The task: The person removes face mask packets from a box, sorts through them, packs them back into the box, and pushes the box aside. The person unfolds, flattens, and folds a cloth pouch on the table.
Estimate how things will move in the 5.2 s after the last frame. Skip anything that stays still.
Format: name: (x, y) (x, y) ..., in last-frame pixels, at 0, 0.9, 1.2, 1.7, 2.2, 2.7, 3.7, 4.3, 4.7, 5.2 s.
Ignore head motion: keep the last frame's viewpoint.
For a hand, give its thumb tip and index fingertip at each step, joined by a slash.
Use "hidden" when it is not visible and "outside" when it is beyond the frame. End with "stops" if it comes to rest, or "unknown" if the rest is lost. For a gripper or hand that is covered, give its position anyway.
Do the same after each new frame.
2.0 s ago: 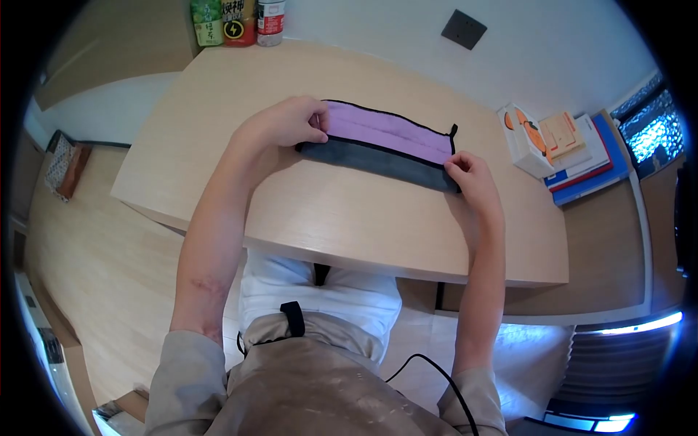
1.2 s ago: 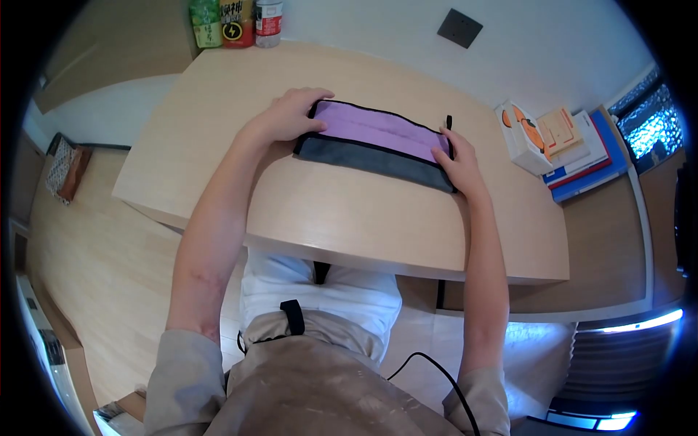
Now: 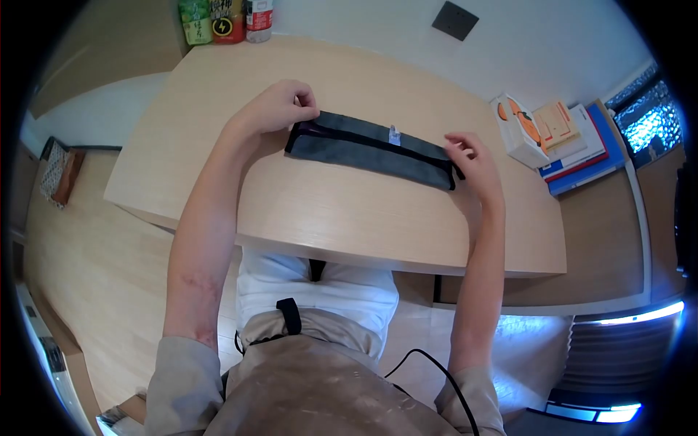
left hand: (312, 113)/(309, 112) (307, 125)/(310, 112) (300, 121)/(301, 110) (330, 109)/(328, 93) (377, 126)/(376, 112) (353, 152)/(362, 132) (349, 123)/(344, 111) (357, 134)/(350, 109) (361, 123)/(362, 91) (376, 138)/(387, 122)
right hand: (451, 145)/(452, 136) (442, 150)/(448, 141) (447, 147)/(451, 143) (449, 138)/(449, 121) (412, 136)/(405, 127) (402, 162)/(398, 139) (429, 140)/(434, 133) (422, 147)/(417, 135) (412, 159)/(405, 142) (411, 150)/(410, 140)

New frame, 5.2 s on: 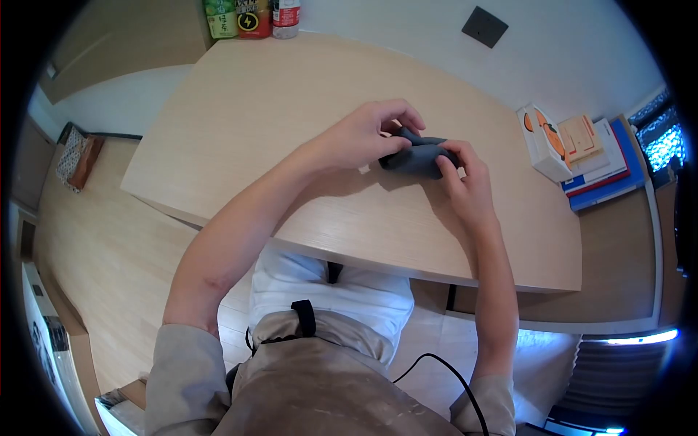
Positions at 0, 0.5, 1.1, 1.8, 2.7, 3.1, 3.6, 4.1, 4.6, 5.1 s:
purple and gray cloth with black trim: (416, 155) (420, 153) (417, 159) (412, 163) (410, 162) (411, 163) (410, 165) (396, 151) (393, 152) (391, 156)
left hand: (405, 145)/(417, 129) (399, 153)/(419, 133) (392, 164)/(402, 151) (396, 159)/(407, 145) (397, 165)/(401, 144) (395, 164)/(398, 143) (386, 166)/(396, 141) (387, 116)/(376, 113) (377, 144)/(380, 130) (312, 99)/(307, 97)
right hand: (440, 158)/(439, 149) (439, 161)/(446, 139) (434, 180)/(436, 163) (433, 173)/(428, 151) (429, 173)/(421, 155) (429, 180)/(431, 159) (433, 177)/(437, 159) (448, 151)/(448, 145) (419, 168)/(415, 139) (470, 161)/(466, 158)

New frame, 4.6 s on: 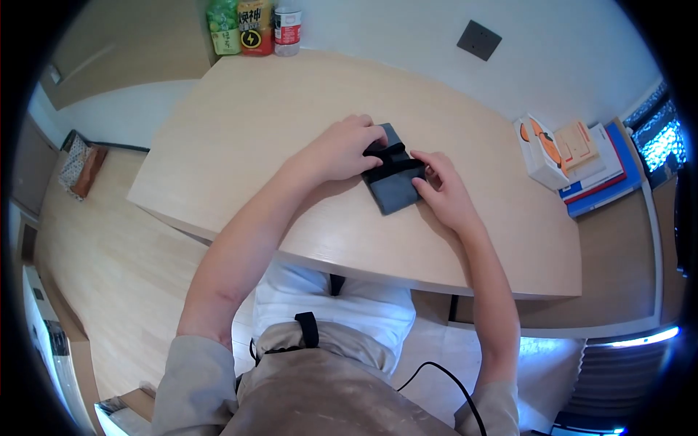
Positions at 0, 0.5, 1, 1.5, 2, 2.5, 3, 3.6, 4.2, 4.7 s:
purple and gray cloth with black trim: (392, 168) (389, 171) (391, 173) (398, 161) (398, 153) (391, 151) (388, 143) (384, 165) (384, 168) (383, 176)
left hand: (376, 160)/(378, 147) (314, 117)/(308, 115) (353, 121)/(347, 121) (355, 156)/(349, 160) (347, 145)/(354, 134) (341, 140)/(346, 125) (336, 146)/(345, 119) (338, 130)/(337, 121) (335, 121)/(339, 109) (318, 125)/(328, 126)
right hand: (416, 183)/(412, 155) (466, 174)/(461, 171) (437, 215)/(429, 190) (455, 185)/(454, 171) (473, 152)/(468, 152) (439, 191)/(440, 182) (454, 166)/(454, 156) (452, 168)/(453, 161) (462, 157)/(462, 142) (468, 182)/(470, 177)

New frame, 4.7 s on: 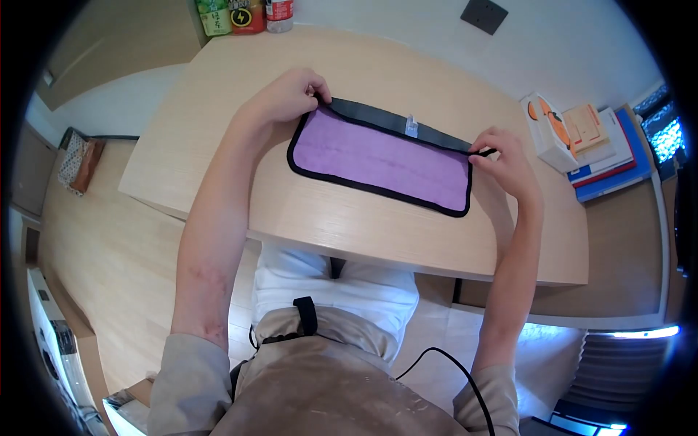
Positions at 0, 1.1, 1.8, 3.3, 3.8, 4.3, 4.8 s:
purple and gray cloth with black trim: (383, 153) (384, 151) (387, 147) (398, 124) stops
left hand: (312, 100)/(323, 101) (325, 105)/(329, 99) (342, 127)/(341, 117) (338, 103)/(332, 102) (327, 102)/(319, 99) (331, 88)/(325, 85) (323, 104)/(334, 101)
right hand: (474, 159)/(477, 154) (467, 143)/(464, 135) (455, 178)/(461, 163) (464, 144)/(467, 145) (467, 149)/(470, 147) (464, 143)/(464, 138) (467, 149)/(464, 147)

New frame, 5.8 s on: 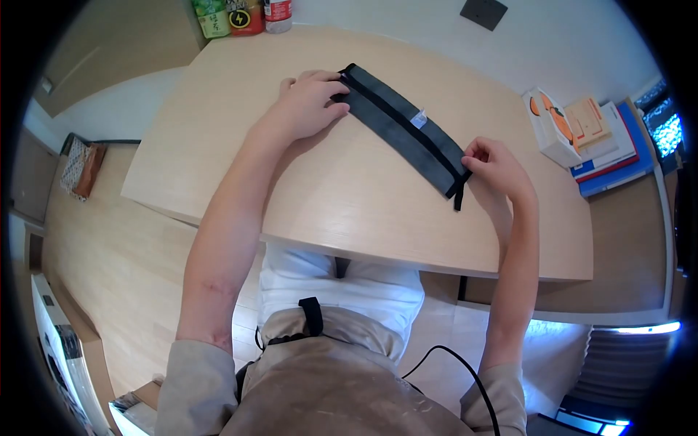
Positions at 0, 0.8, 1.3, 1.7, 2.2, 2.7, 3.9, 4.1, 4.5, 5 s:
purple and gray cloth with black trim: (405, 129) (403, 126) (405, 133) (405, 129) (413, 132) (416, 137) (411, 145) (407, 139) stops
left hand: (344, 105)/(343, 92) (390, 139)/(387, 114) (391, 144)/(395, 134) (409, 165)/(406, 141) (397, 176)/(406, 155) (397, 161)/(395, 145) (380, 118)/(382, 113) (393, 154)/(395, 149) (397, 152)/(405, 151) (400, 156)/(401, 143)
right hand: (467, 160)/(468, 158) (460, 159)/(454, 151) (445, 150)/(443, 151) (435, 147)/(442, 139) (436, 156)/(439, 155) (459, 136)/(459, 115) (463, 183)/(452, 170) (464, 169)/(455, 157) (444, 151)/(444, 150) (434, 142)/(439, 134)

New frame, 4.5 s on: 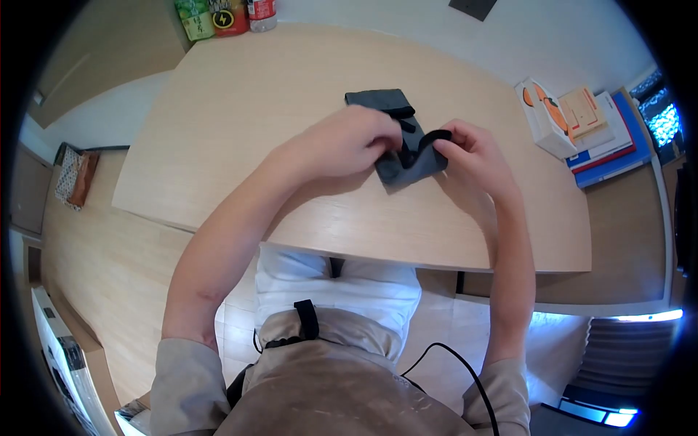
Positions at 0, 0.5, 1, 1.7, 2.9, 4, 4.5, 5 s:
purple and gray cloth with black trim: (399, 140) (397, 135) (395, 133) (406, 156) (404, 161) (404, 143) (403, 135) (412, 150)
left hand: (386, 149)/(394, 147) (390, 153)/(391, 140) (379, 142)/(380, 136) (381, 141)/(385, 136) (389, 130)/(400, 123) (383, 146)/(393, 127) (364, 124)/(383, 118) (383, 152)/(398, 145)
right hand: (436, 146)/(435, 144) (425, 137)/(430, 128) (424, 135)/(428, 125) (442, 131)/(440, 119) (426, 157)/(426, 145) (431, 153)/(432, 117) (449, 150)/(434, 133) (441, 140)/(433, 136)

